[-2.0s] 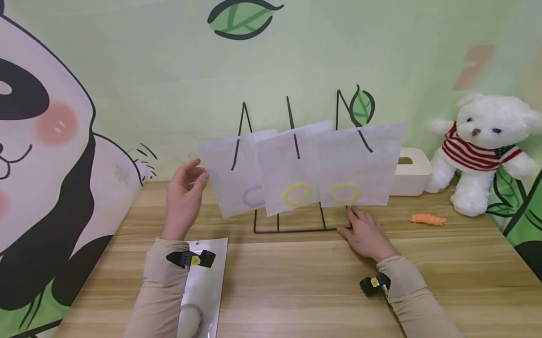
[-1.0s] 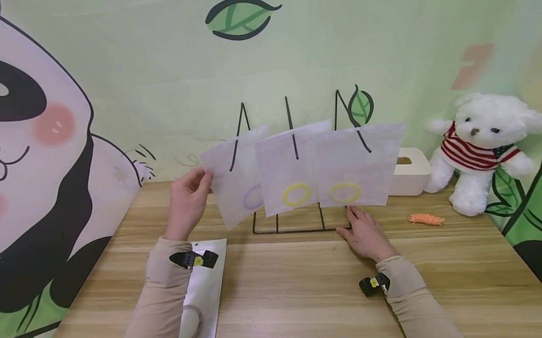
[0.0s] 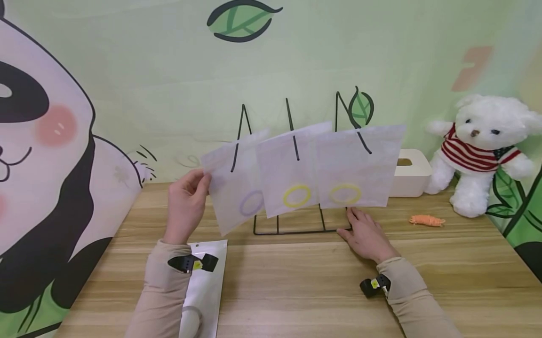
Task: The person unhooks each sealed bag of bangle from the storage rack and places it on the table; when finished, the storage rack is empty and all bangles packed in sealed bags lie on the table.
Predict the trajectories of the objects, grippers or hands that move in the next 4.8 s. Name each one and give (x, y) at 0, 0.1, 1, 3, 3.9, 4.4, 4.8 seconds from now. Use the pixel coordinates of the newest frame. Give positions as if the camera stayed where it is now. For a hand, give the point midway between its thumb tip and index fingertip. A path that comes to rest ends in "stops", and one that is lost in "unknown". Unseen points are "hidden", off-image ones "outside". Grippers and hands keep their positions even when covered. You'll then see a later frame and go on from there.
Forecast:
sealed bag with purple bangle: (236, 180) (236, 180) (235, 184) (234, 189) (232, 192) stops
left hand: (214, 173) (214, 174) (212, 177) (210, 179) (209, 181) stops

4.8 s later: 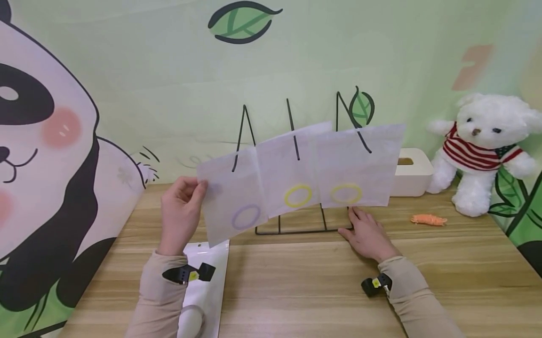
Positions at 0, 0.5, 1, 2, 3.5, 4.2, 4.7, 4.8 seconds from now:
sealed bag with purple bangle: (232, 194) (232, 196) (232, 197) (232, 200) (232, 203) stops
left hand: (208, 182) (208, 183) (208, 185) (207, 186) (204, 190) stops

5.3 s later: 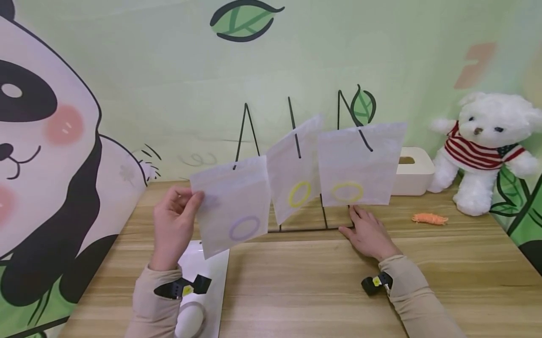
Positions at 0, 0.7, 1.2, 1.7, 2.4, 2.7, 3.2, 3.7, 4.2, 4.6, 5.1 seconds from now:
sealed bag with purple bangle: (231, 205) (230, 206) (231, 208) (230, 216) (229, 217) (229, 217) (232, 223) (235, 219) (236, 220) (235, 220) (240, 241)
left hand: (204, 193) (202, 195) (202, 195) (200, 196) (199, 198) (199, 199) (203, 202) (207, 202) (209, 202) (211, 205) (216, 213)

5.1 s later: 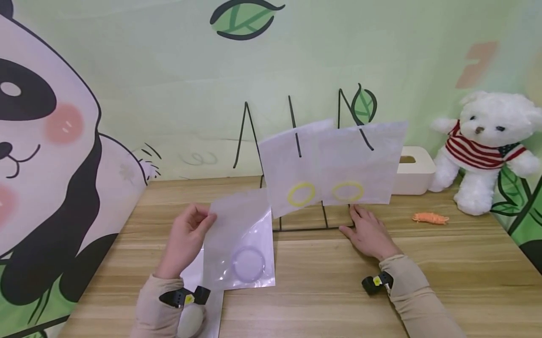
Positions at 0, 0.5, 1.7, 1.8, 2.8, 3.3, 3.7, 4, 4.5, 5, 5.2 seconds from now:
sealed bag with purple bangle: (240, 240) (243, 256) (247, 286) (247, 287) (244, 292) (259, 289) stops
left hand: (216, 212) (220, 223) (219, 240) (219, 241) (215, 246) (218, 223) (243, 187) (251, 166) (253, 161) stops

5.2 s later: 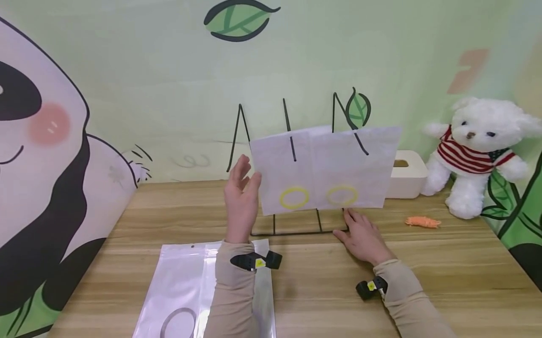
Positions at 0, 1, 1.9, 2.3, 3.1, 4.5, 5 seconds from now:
left hand: (250, 163) (257, 162) (256, 160) (257, 162) (262, 164) stops

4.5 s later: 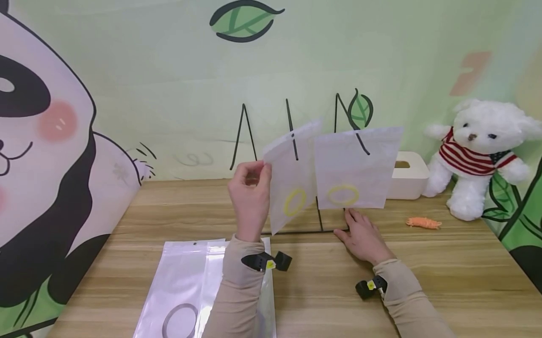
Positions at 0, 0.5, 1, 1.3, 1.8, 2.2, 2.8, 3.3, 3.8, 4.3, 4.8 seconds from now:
sealed bag with yellow bangle: (290, 180) (290, 181) (289, 184) (290, 190) (289, 192) (289, 195) (290, 198) (294, 199) (295, 209) (297, 225) (294, 251)
left hand: (266, 165) (266, 166) (265, 167) (264, 168) (265, 169) (263, 169) (261, 171) (261, 174) (261, 183) (266, 194) (262, 208)

